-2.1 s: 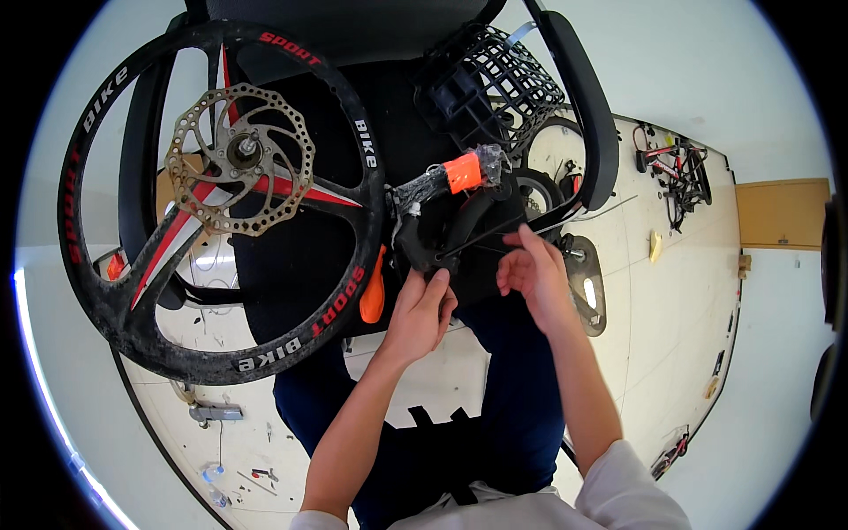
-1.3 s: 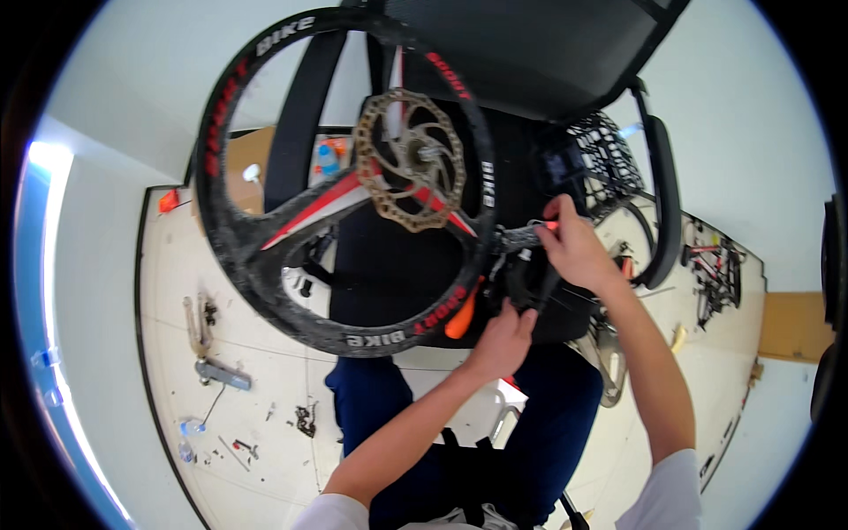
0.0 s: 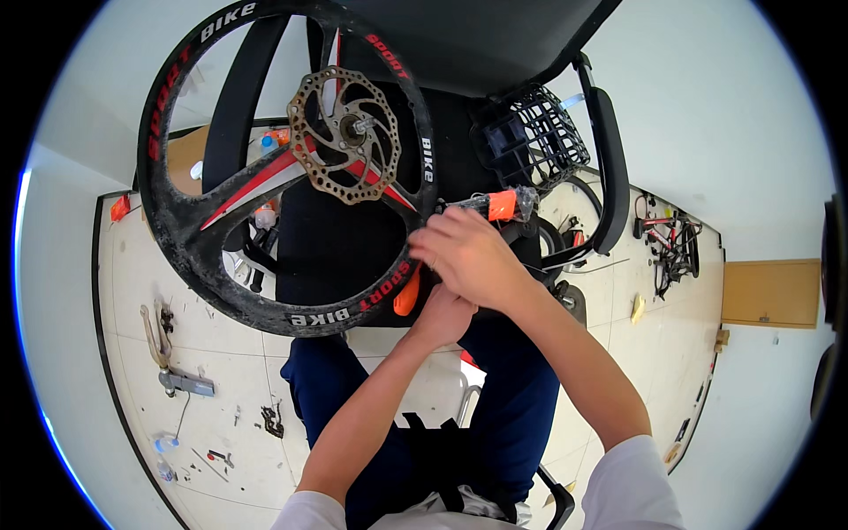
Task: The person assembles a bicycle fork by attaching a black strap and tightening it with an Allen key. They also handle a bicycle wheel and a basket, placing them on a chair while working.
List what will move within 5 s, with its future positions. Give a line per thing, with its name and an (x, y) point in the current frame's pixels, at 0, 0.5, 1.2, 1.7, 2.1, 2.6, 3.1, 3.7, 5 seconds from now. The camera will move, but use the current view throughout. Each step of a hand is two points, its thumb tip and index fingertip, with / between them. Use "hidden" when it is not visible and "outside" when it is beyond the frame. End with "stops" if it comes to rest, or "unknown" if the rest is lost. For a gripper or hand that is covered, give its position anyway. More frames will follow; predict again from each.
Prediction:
long black Allen key: (466, 272) (465, 308) (509, 292) (499, 239) (497, 269) (495, 306) (505, 245) (480, 314) (498, 273)
right hand: (426, 258)/(423, 250) (453, 344)/(455, 325) (526, 313)/(528, 302) (504, 195)/(504, 190) (440, 301)/(441, 286) (499, 338)/(509, 316) (523, 218)/(516, 208) (489, 347)/(476, 339) (489, 280)/(490, 265)

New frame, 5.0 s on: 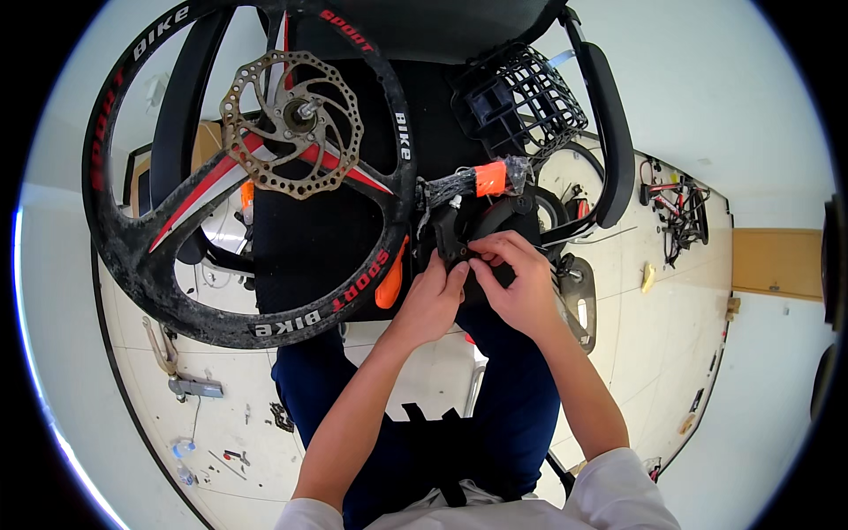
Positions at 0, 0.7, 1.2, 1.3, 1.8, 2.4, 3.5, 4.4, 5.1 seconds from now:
black curved bicycle lever assembly: (461, 238) (454, 233) (421, 205) (420, 204) (423, 204) (432, 204) (514, 514) (498, 479) (493, 432)
long black Allen key: (485, 257) hidden hidden hidden hidden (482, 325) (566, 490) (548, 436) (543, 435)
left hand: (462, 265)/(457, 256) (463, 270)/(461, 258) (416, 242)/(428, 242) (416, 238)/(427, 241) (414, 234)/(424, 241) (421, 228)/(430, 263) outside/(493, 529) (493, 511)/(485, 490) (494, 475)/(459, 442)
right hand: (475, 265)/(475, 249) (464, 281)/(466, 265) (422, 291)/(434, 288) (416, 293)/(432, 290) (393, 306)/(405, 304) (492, 327)/(488, 321) (638, 456)/(614, 465) (620, 414)/(597, 415) (557, 423)/(541, 430)

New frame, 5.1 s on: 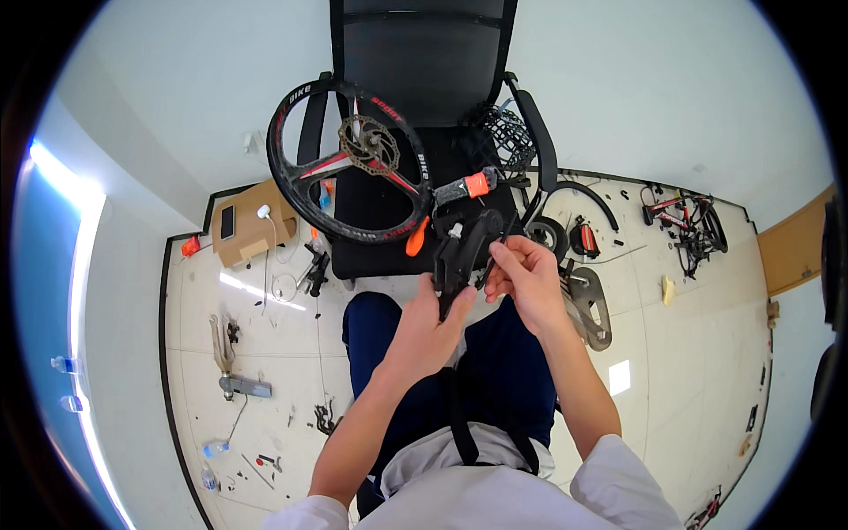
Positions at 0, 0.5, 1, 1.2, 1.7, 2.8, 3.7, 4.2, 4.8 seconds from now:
black curved bicycle lever assembly: (461, 260) (463, 203) (434, 200) (417, 192) (414, 189) stops
long black Allen key: (493, 260) (484, 191) (507, 164) hidden hidden hidden (482, 201) (488, 240) (459, 161)
left hand: (468, 294)/(447, 284) (464, 227)/(454, 220) (442, 221)/(435, 211) (426, 208)/(424, 210) (421, 203)/(419, 202) stops
right hand: (495, 243)/(492, 258) (484, 186)/(480, 192) (490, 175)/(485, 176) (472, 212)/(483, 204) (474, 239)/(482, 230) (468, 230)/(479, 221) (466, 209)/(478, 201) (482, 242)/(489, 240) (450, 165)/(456, 165)

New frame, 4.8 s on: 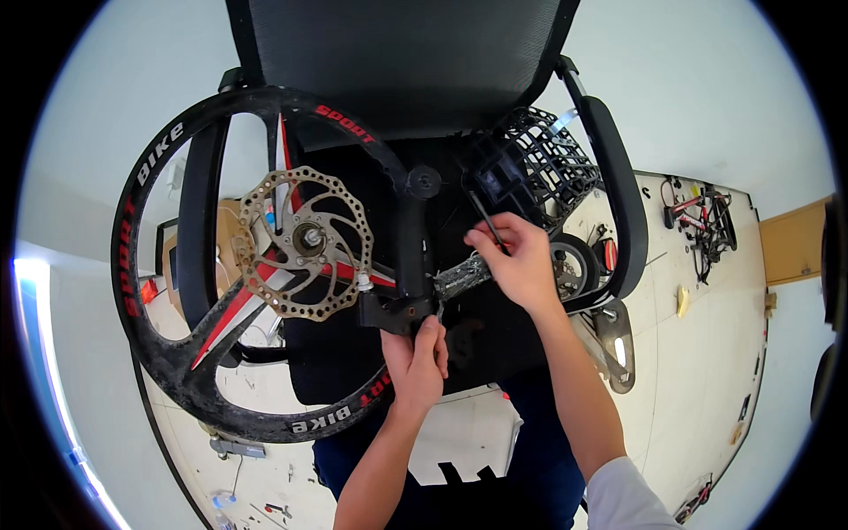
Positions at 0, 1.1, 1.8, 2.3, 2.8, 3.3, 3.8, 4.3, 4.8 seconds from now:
black and red bicycle wheel with brake disc: (272, 262) (288, 246) hidden (658, 273) (594, 264) (602, 255) stops
black curved bicycle lever assembly: (411, 281) (546, 413) (503, 424) (506, 478) (505, 406) (517, 419) (498, 419) (510, 422) (544, 383)
long black Allen key: (488, 223) hidden hidden hidden hidden hidden (485, 408) (496, 407) hidden
orange-handled screwdriver: (425, 368) (425, 368) (425, 368) (425, 368) (425, 368) (425, 368) (328, 273) (384, 182) (384, 182)
left hand: (432, 316)/(424, 304) (269, 387)/(280, 382) unknown
right hand: (473, 232)/(482, 228) (543, 399)/(531, 403) (498, 419)/(489, 420) (508, 445)/(498, 442) (490, 452)/(486, 432) (499, 427)/(499, 426) (481, 428)/(486, 428) (493, 429)/(494, 430) (524, 385)/(524, 379)

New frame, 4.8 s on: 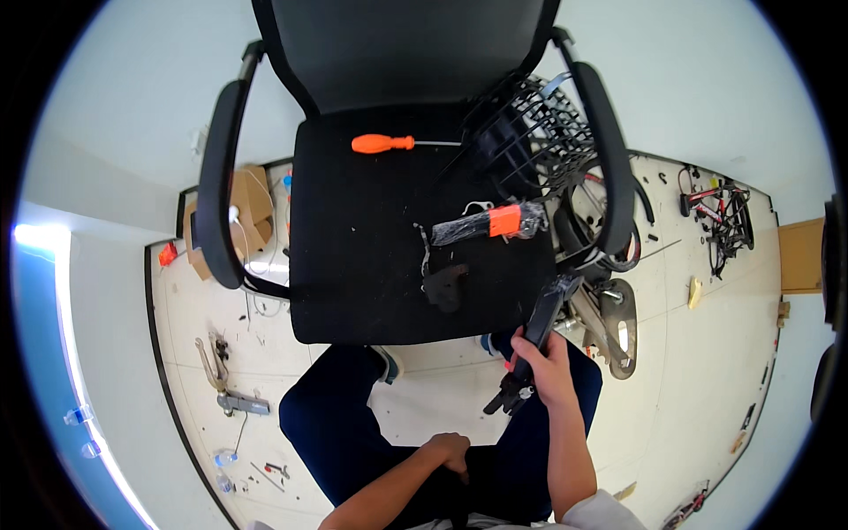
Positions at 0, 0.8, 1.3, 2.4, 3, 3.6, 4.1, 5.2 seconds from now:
black curved bicycle lever assembly: (533, 342) (475, 321) (409, 251) (420, 195) stops
long black Allen key: hidden hidden (462, 263) (449, 222) (447, 224) (450, 225) (442, 227) (442, 242)
left hand: (463, 482)/(455, 459) (461, 401)/(438, 369) (409, 290)/(406, 292) (411, 224)/(409, 208) (411, 229)/(410, 210) (412, 229)/(410, 210) (416, 233)/(411, 209) (406, 227)/(406, 200)
right hand: (512, 341)/(514, 337) (451, 321)/(463, 326) (469, 265)/(462, 285) (448, 224)/(445, 218) (447, 226)/(447, 223) (446, 228)/(447, 222) (447, 234)/(448, 234) (429, 226)/(422, 236)

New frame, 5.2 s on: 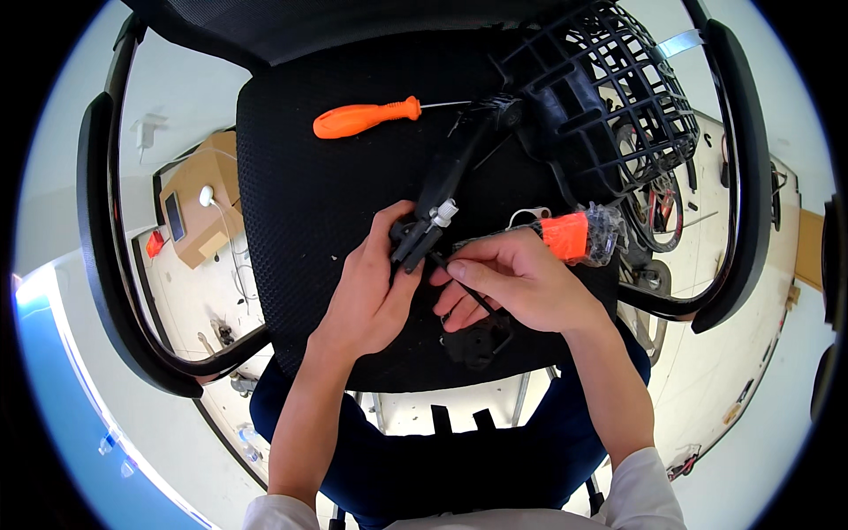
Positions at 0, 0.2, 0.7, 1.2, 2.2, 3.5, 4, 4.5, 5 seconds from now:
black curved bicycle lever assembly: (437, 199) (436, 203) (440, 209) (444, 216) (439, 211) (440, 204) (442, 210) (440, 208) (416, 197)
long black Allen key: (470, 291) (448, 265) (461, 286) (474, 307) (479, 312) (497, 237) (491, 246) (471, 292) (542, 221)
left hand: (415, 259)/(411, 210) (414, 259)/(412, 209) (416, 261)/(413, 207) (416, 267)/(414, 215) (414, 265)/(415, 211) (416, 261)/(415, 211) (421, 269)/(421, 221) (418, 264)/(418, 218) (396, 249)/(404, 201)
right hand: (452, 269)/(439, 276) (451, 266)/(447, 274) (455, 274)/(466, 270) (450, 282)/(458, 284) (442, 286)/(452, 286) (451, 269)/(468, 259) (439, 262)/(453, 254) (448, 270)/(453, 255) (497, 234)/(501, 206)

